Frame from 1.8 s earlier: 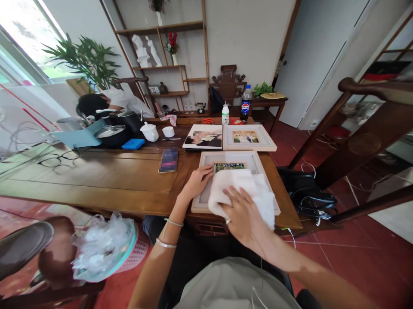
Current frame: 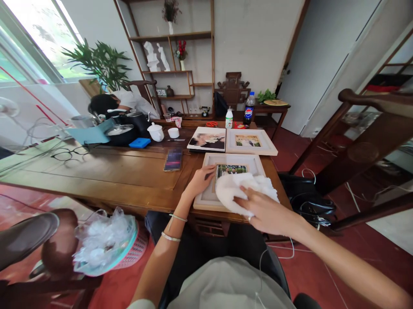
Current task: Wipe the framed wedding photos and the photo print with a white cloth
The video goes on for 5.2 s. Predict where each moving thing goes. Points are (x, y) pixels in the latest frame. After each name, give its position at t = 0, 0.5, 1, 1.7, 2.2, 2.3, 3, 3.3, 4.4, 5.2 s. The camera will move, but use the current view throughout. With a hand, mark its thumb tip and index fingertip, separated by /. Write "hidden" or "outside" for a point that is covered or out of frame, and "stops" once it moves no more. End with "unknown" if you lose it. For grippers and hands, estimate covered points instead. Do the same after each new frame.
white cloth: (244, 191) (247, 156) (245, 197) (244, 183) (253, 159) (252, 157) (251, 177) (235, 177) (237, 167) (256, 160)
right hand: (250, 211)/(232, 204) (249, 171)/(235, 161) (250, 219)/(226, 206) (246, 199)/(227, 193) (252, 176)/(238, 165) (249, 170)/(236, 161) (256, 194)/(237, 185) (232, 194)/(217, 183) (237, 183)/(221, 180) (258, 176)/(244, 170)

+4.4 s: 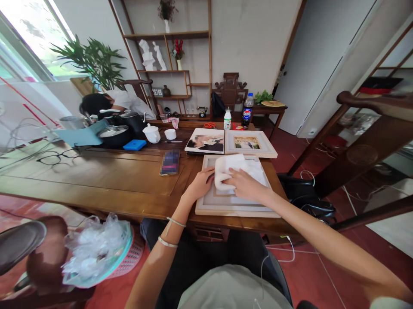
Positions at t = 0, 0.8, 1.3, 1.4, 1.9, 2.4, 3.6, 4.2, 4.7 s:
white cloth: (237, 171) (257, 164) (268, 163) (275, 149) (261, 187) (258, 162) (247, 173) (258, 162) (247, 188)
right hand: (237, 188)/(221, 185) (259, 181)/(244, 173) (286, 182)/(266, 173) (281, 170)/(262, 162) (266, 204)/(246, 198) (256, 178)/(243, 166) (245, 188)/(227, 181) (262, 180)/(249, 166) (249, 205)/(229, 198)

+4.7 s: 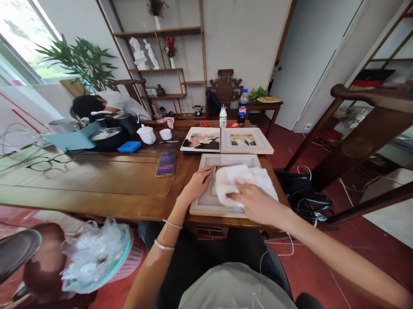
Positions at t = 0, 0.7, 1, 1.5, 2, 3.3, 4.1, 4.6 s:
white cloth: (243, 185) (253, 159) (241, 193) (230, 198) (262, 168) (251, 189) (252, 202) (252, 156)
right hand: (246, 202)/(226, 196) (256, 173)/(241, 164) (234, 211)/(220, 200) (214, 216)/(208, 209) (260, 179)/(250, 166) (263, 215)/(235, 205) (258, 222)/(233, 215) (251, 168)/(240, 158)

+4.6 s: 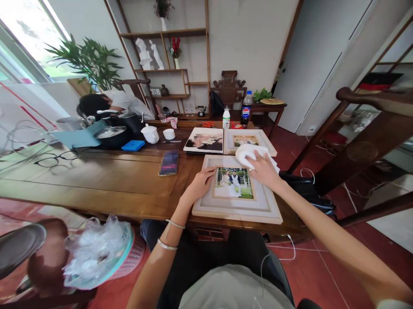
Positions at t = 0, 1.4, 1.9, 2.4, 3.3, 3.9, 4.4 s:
white cloth: (256, 158) (248, 194) (253, 164) (239, 196) (240, 188) (232, 197) (271, 197)
right hand: (254, 170)/(243, 160) (246, 215)/(226, 204) (251, 177)/(239, 167) (243, 216)/(222, 206) (242, 204)/(220, 201) (217, 211)/(208, 204) (263, 220)/(246, 213)

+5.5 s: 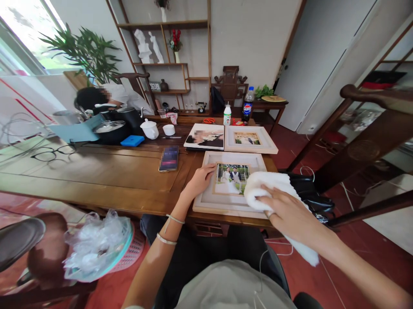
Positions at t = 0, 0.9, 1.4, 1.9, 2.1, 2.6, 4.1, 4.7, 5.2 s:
white cloth: (275, 197) (253, 154) (259, 195) (240, 154) (239, 164) (251, 187) (242, 178) (243, 199) (262, 152)
right hand: (275, 211)/(256, 201) (252, 165)/(240, 164) (258, 208)/(241, 207) (238, 166)/(224, 161) (238, 177)/(223, 174) (256, 205)/(234, 196) (239, 193)/(221, 186) (257, 216)/(231, 222) (262, 167)/(249, 158)

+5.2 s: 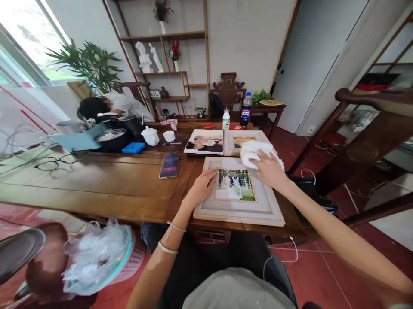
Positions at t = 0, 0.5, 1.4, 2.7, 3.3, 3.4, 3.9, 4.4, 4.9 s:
white cloth: (261, 156) (264, 208) (253, 202) (254, 182) (253, 196) (251, 207) (255, 162) (245, 200) (255, 168)
right hand: (261, 171)/(248, 162) (265, 229)/(242, 216) (261, 221)/(238, 213) (260, 201)/(239, 187) (256, 215)/(232, 205) (254, 235)/(228, 219) (249, 175)/(239, 165) (242, 224)/(225, 218) (244, 180)/(238, 171)

